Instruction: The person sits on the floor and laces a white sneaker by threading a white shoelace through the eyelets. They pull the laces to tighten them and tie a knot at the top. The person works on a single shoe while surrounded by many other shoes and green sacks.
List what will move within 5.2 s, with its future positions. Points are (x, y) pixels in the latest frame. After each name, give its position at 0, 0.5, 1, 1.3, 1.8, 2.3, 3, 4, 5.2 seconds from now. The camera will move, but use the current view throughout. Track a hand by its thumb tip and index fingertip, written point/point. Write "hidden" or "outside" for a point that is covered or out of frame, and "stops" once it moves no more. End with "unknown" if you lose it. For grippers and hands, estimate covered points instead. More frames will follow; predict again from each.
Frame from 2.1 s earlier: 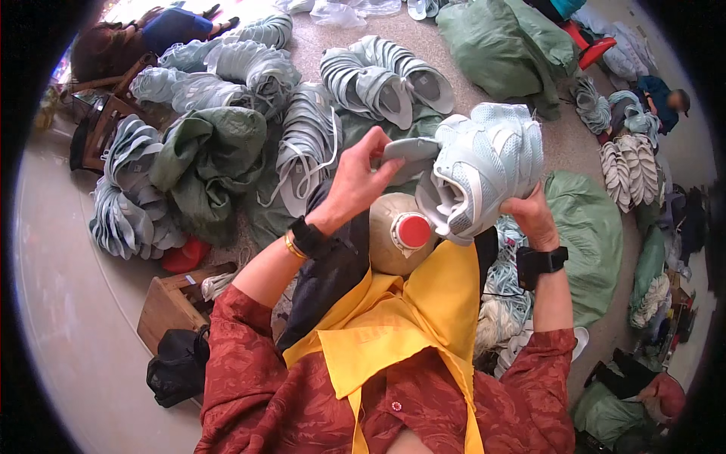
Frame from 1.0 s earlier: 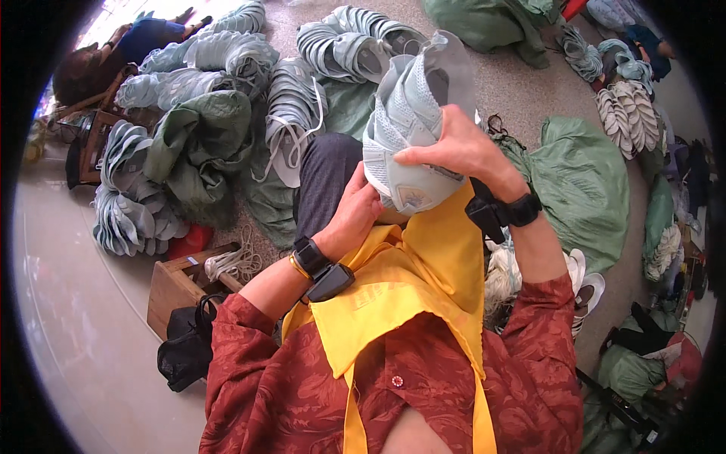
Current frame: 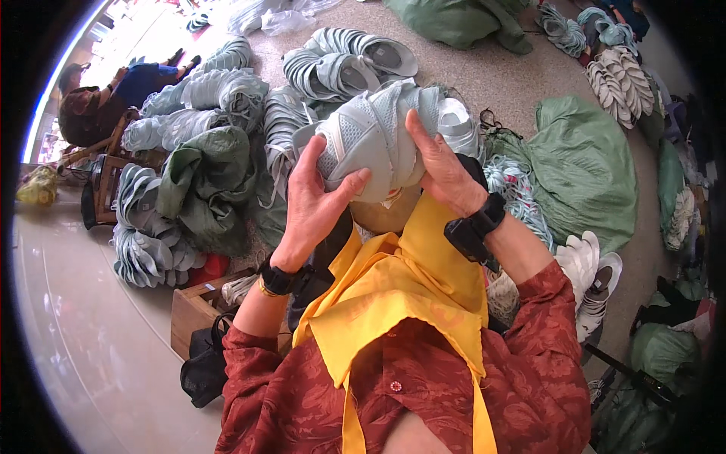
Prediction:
nested stack of pale sneaker uppers: (374, 142) (363, 148) (374, 174) (381, 171) (386, 164) (381, 175) (376, 172) (391, 175) (390, 180)
left hand: (369, 175)/(337, 140) (373, 195)/(354, 138) (387, 237)/(403, 195) (394, 231)/(412, 210) (394, 235)/(414, 215) (370, 226)/(358, 216) (350, 176)/(343, 176) (397, 212)/(396, 191) (378, 193)/(371, 173)
right hand: (412, 111)/(383, 118) (409, 125)/(365, 128) (420, 203)/(409, 197) (430, 211)/(432, 190) (415, 195)/(422, 172) (421, 195)/(423, 179) (391, 188)/(377, 171) (430, 181)/(432, 173) (414, 215)/(412, 191)

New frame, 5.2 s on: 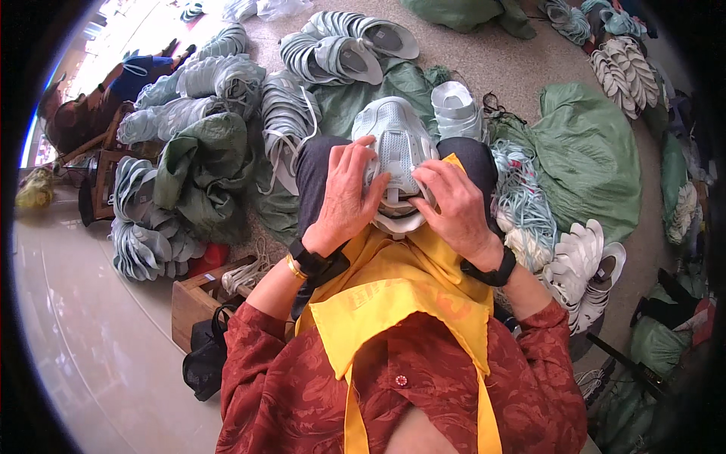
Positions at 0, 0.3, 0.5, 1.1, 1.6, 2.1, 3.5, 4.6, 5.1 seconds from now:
pale flat shoelace: hidden hidden hidden hidden hidden hidden (508, 179) (563, 104) (468, 152)
left hand: (382, 176)/(374, 156) (383, 175)/(376, 158) (378, 176)/(372, 159) (370, 183)/(361, 167) (365, 178)/(350, 164) (361, 179)/(348, 165) (362, 173)/(353, 158) (369, 171)/(359, 158) (367, 171)/(363, 160)
right hand: (419, 199)/(417, 174) (424, 192)/(418, 180) (419, 192)/(417, 184) (483, 190)/(482, 183) (505, 172)/(506, 165) (505, 172)/(506, 173) (512, 178)/(510, 185) (592, 91)/(588, 84) (414, 184)/(422, 165)

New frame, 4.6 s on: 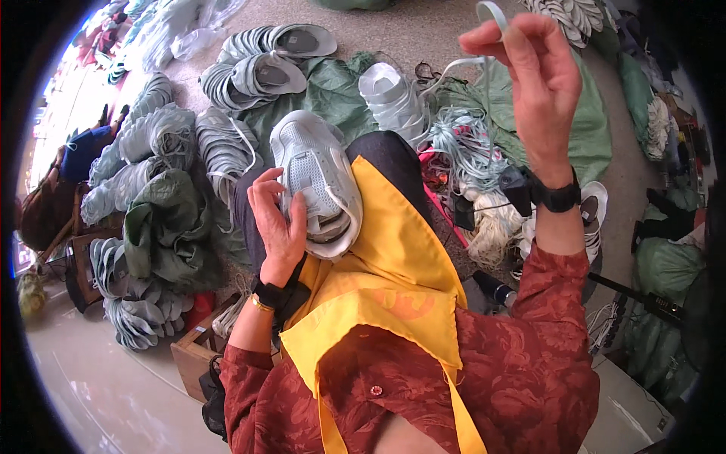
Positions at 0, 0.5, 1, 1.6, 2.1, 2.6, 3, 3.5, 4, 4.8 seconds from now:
pale flat shoelace: (474, 60) (392, 144) (389, 145) (415, 167) (358, 166) (370, 144) (392, 140) (326, 188) (371, 148) (378, 146)
left hand: (297, 197)/(283, 188) (295, 197)/(287, 188) (286, 203)/(281, 198) (317, 190)/(324, 191) (309, 186)/(301, 195) (259, 184)/(256, 198) (282, 179)/(284, 188) (319, 191)/(309, 190) (304, 196)/(287, 190) (309, 203)/(291, 200)
right hand: (507, 32)/(501, 26) (343, 197)/(347, 173) (334, 219)/(342, 188) (335, 217)/(329, 208) (405, 149)/(398, 141) (489, 115)/(486, 114) (508, 113)/(508, 110) (333, 191)/(324, 180) (337, 193)/(340, 176) (344, 194)/(345, 181)

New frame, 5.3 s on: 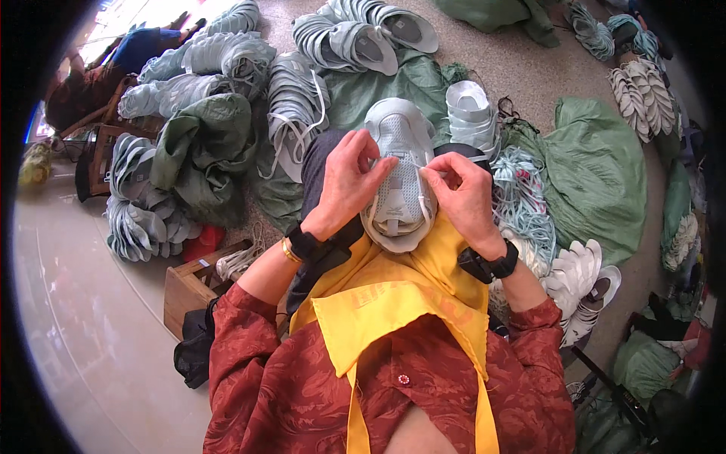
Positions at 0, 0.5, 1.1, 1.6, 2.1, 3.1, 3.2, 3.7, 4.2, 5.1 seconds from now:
pale flat shoelace: (422, 170) (412, 157) (408, 153) (402, 154) (398, 154) (394, 151) (395, 151) (367, 148) (378, 153) (399, 152)
left hand: (392, 162)/(373, 158) (396, 155)/(382, 150) (396, 153)/(380, 150) (394, 153)/(377, 152) (386, 157)/(377, 153) (387, 148)/(385, 143) (387, 148)/(386, 143) (302, 147)/(300, 147) (324, 168)/(319, 161) (312, 158)/(306, 155)
right hand: (426, 171)/(433, 170) (422, 160)/(425, 158) (419, 154)/(423, 153) (408, 152)/(410, 152) (410, 153)/(416, 151) (404, 149)/(409, 145) (403, 149)/(409, 145) (430, 159)/(425, 146) (430, 154)/(427, 147) (494, 155)/(489, 147)

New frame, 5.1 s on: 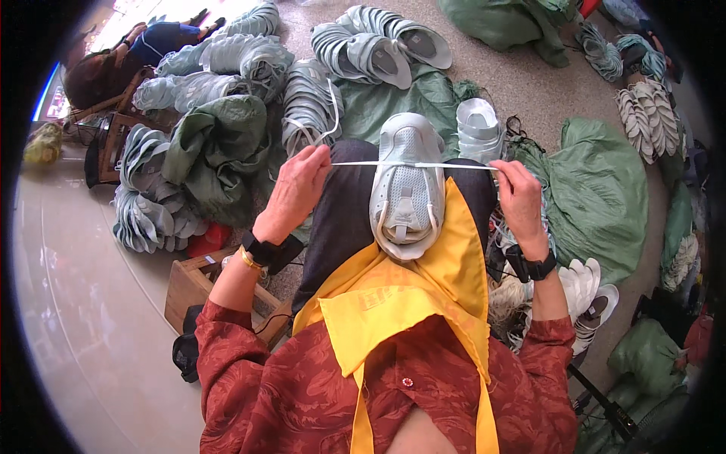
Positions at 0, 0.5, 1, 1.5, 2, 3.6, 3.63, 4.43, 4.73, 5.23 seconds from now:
pale flat shoelace: (411, 165) (371, 160) (355, 162) (372, 164) (389, 162) (400, 164) (403, 164) stops
left hand: (326, 165)/(321, 162) (202, 155)/(200, 155) (133, 186)/(133, 185) (123, 215)/(123, 214) (131, 208)/(130, 209) (196, 200)/(193, 201) (224, 213)/(220, 214) (362, 189)/(358, 198) (380, 165)/(377, 170) (381, 163)/(378, 168)
right hand: (500, 172)/(495, 164) (535, 188)/(528, 176) (559, 202)/(553, 191) (599, 230)/(596, 221) (603, 242)/(601, 237) (581, 224)/(579, 228) (554, 232)/(553, 236) (451, 182)/(449, 166) (439, 161)/(433, 154) (434, 163)/(435, 158)

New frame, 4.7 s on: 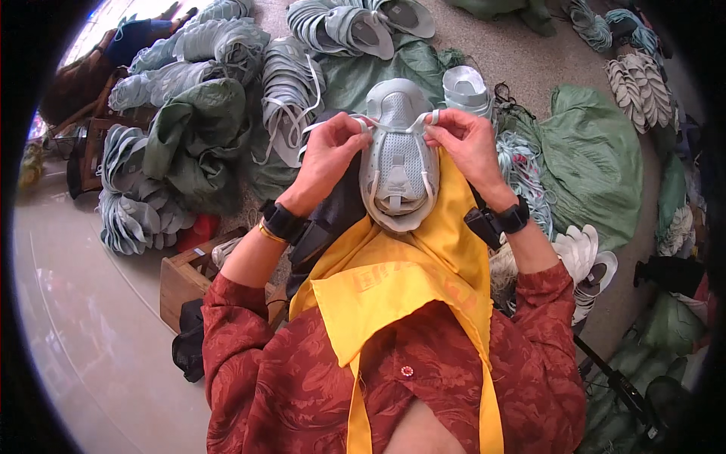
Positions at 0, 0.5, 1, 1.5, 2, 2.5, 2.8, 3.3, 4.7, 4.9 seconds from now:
pale flat shoelace: (397, 129) (397, 131) (396, 132) (396, 132) (399, 131) (398, 132) (397, 130) (402, 134) (357, 115) (357, 116)
left hand: (367, 134)/(365, 140) (369, 132)/(366, 138) (373, 126)/(370, 130) (374, 130)/(369, 131) (375, 132)/(367, 133) (376, 133)/(367, 134) (377, 131)/(364, 132) (398, 138)/(384, 133) (418, 135)/(416, 129) (404, 142)/(400, 137)
right hand: (430, 127)/(423, 120) (425, 130)/(426, 125) (423, 132)/(425, 128) (424, 132)/(424, 128) (427, 132)/(428, 128) (422, 134)/(429, 131) (419, 146)/(428, 130) (427, 144)/(427, 133) (426, 134)/(430, 126) (418, 143)/(423, 135)

